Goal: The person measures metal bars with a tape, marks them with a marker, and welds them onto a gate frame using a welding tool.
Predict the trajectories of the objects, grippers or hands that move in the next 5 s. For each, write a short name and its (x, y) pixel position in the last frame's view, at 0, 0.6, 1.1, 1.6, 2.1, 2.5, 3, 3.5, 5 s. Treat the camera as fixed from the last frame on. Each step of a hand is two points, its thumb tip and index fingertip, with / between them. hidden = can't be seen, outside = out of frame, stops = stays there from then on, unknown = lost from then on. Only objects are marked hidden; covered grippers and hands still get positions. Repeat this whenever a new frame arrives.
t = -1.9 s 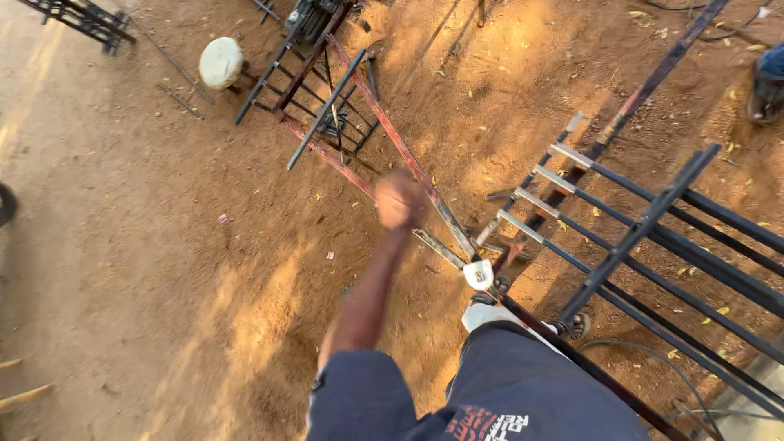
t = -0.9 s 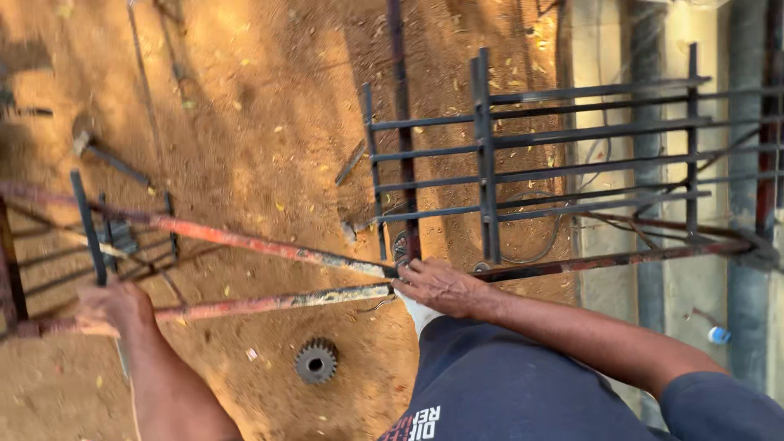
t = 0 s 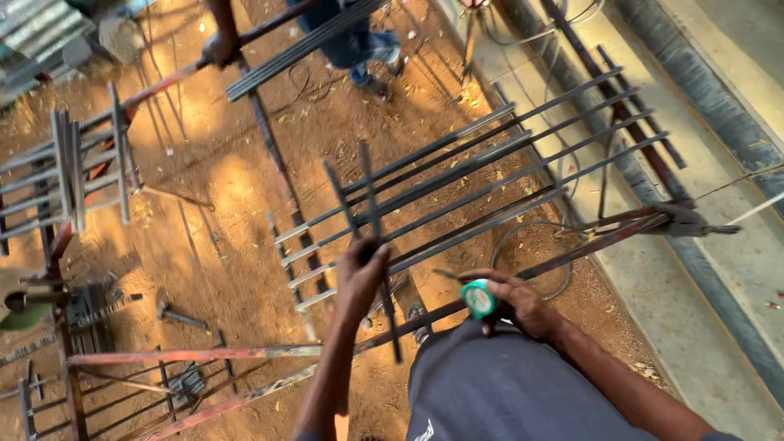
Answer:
white and green tape measure: (479, 299) (601, 255) (615, 287) (602, 262) (594, 255) (594, 250) (587, 241) (577, 226) (576, 227)
dark square metal bar: (380, 251) (523, 175) (528, 163) (531, 161) (531, 161) (531, 157) (529, 156) (525, 151) (525, 147)
left hand: (385, 250)/(385, 249) (535, 183)/(512, 170) (533, 167)/(515, 154) (542, 165)/(522, 157) (538, 168)/(527, 160) (541, 164)/(523, 155) (533, 167)/(515, 153) (534, 168)/(519, 159) (534, 167)/(513, 152)
right hand: (491, 284)/(466, 280) (576, 259)/(577, 238) (589, 281)/(605, 284) (576, 249)/(586, 247) (575, 240)/(588, 239) (577, 236)/(589, 235) (563, 231)/(580, 218) (561, 218)/(571, 212) (561, 217)/(570, 213)

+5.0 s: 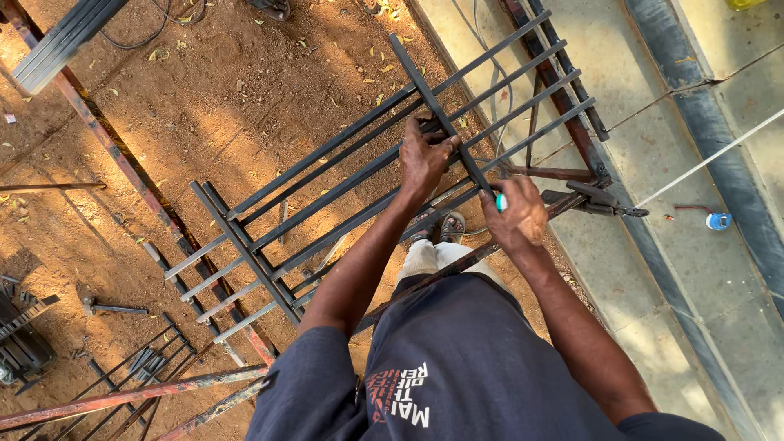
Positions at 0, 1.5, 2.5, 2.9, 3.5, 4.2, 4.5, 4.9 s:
white and green tape measure: (500, 202) (539, 297) (547, 296) stops
left hand: (454, 141)/(431, 120) (462, 195)/(447, 208) (477, 165)/(469, 182) (479, 167)/(470, 180) (412, 168)/(399, 157) (308, 197)/(304, 202) (313, 202)/(306, 204) (339, 182)/(330, 188)
right hand: (485, 194)/(493, 189) (527, 296)/(531, 284) (537, 290)/(547, 281) stops

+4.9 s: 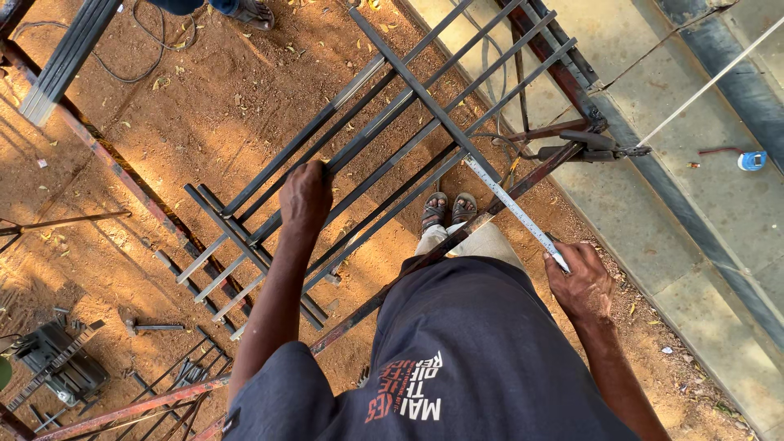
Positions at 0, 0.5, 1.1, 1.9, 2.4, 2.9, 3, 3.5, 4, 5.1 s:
white and green tape measure: (559, 258) (558, 260) (534, 228) (512, 193) (523, 196) (509, 244) (506, 247) (566, 270) (558, 263) (558, 263)
left hand: (329, 170)/(322, 178) (365, 140)/(358, 136) (367, 138)/(360, 143) (369, 139)/(360, 145) (371, 138)/(361, 143) (484, 237)/(477, 237) (493, 237)/(491, 240) (452, 179)/(445, 184) (469, 142)/(456, 144) (466, 143)/(461, 153)
right hand: (547, 257)/(556, 245) (549, 259)/(557, 246) (514, 220)/(524, 206) (497, 187)/(507, 178) (503, 193)/(518, 180) (496, 251)/(504, 230) (495, 255)/(504, 230) (552, 272)/(558, 259) (546, 260)/(554, 249) (545, 259)/(553, 247)

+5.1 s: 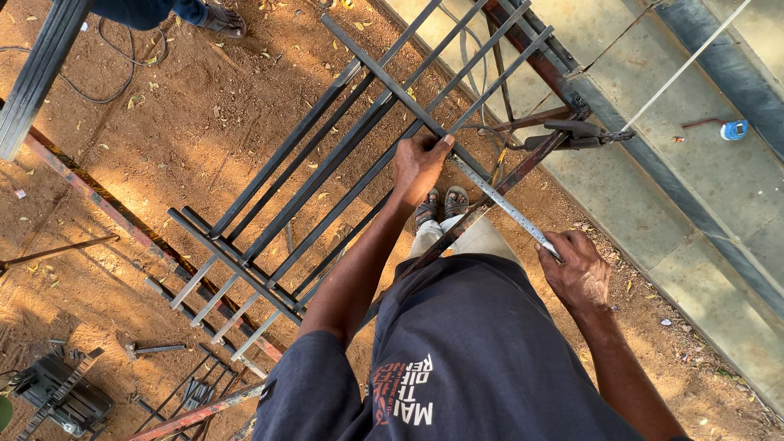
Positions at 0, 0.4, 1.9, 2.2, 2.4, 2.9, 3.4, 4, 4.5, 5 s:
white and green tape measure: (552, 251) (553, 250) (558, 252) (558, 242) (527, 205) (498, 118) (484, 124) stops
left hand: (451, 139)/(446, 150) (452, 139)/(445, 150) (452, 142)/(448, 145) (437, 179)/(427, 187) (400, 221)/(401, 233) (322, 297)/(330, 294) (342, 276)/(348, 279) (420, 154)/(412, 153) (436, 148)/(425, 141) (437, 146)/(426, 140)
right hand: (539, 249)/(546, 236) (540, 248)/(546, 235) (547, 251)/(552, 240) (540, 240)/(545, 226) (518, 211)/(515, 197) (506, 126)/(496, 122) (484, 139)/(473, 133) (482, 145)/(469, 139) stops

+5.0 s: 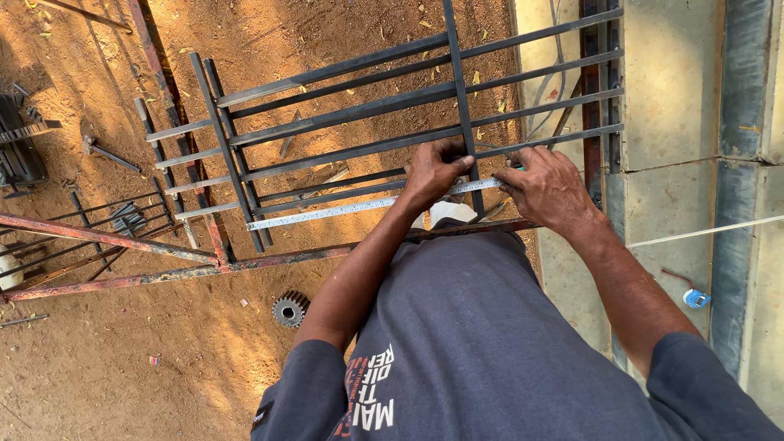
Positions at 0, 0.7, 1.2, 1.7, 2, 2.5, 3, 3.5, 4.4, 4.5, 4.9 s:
white and green tape measure: (514, 172) (514, 169) (514, 169) (515, 169) (515, 168) (515, 169) (515, 168) (515, 169) (605, 140) stops
left hand: (470, 161)/(465, 148) (471, 163)/(465, 152) (471, 162)/(466, 151) (471, 163)/(465, 153) (470, 163)/(466, 153) (470, 163)/(464, 152) (471, 164)/(465, 151) (471, 159)/(463, 146) (381, 150)/(373, 139) (381, 150)/(375, 139) (395, 157)/(389, 145)
right hand: (504, 187)/(497, 176) (504, 184)/(498, 173) (502, 185)/(499, 174) (507, 187)/(499, 174) (507, 185)/(498, 174) (506, 185)/(499, 172) (504, 184)/(499, 173) (505, 183)/(500, 173) (604, 127)/(616, 111) (605, 127)/(614, 117) (610, 132)/(625, 126)

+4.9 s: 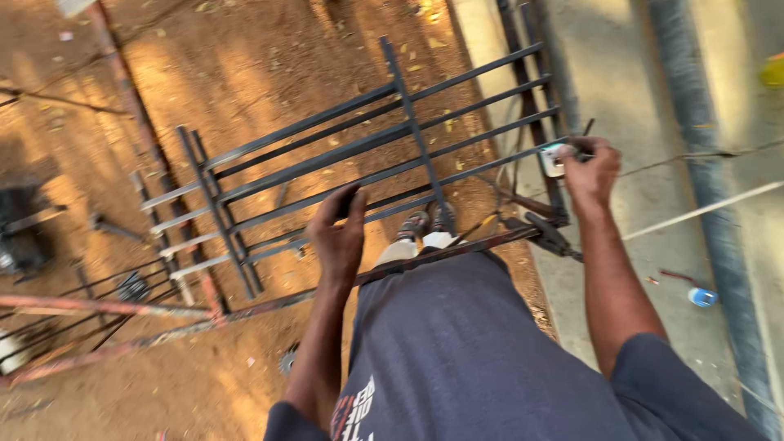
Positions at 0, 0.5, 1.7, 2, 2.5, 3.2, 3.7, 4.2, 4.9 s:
black welding electrode holder with rod: (548, 235) (548, 235) (594, 343) (558, 401) (515, 382) (512, 378) (514, 382) (514, 378) (468, 413)
left hand: (362, 194)/(356, 185) (357, 179)/(347, 164) (418, 178)/(405, 169) (399, 213)/(393, 202) (400, 210)/(394, 206) stops
right hand: (564, 148)/(575, 140) (493, 244)/(500, 248) (587, 328)/(621, 343) (524, 371)/(577, 404) (473, 357)/(539, 373) (474, 353)/(542, 367) (474, 356)/(548, 376) (475, 353)/(540, 366) (430, 395)/(501, 401)

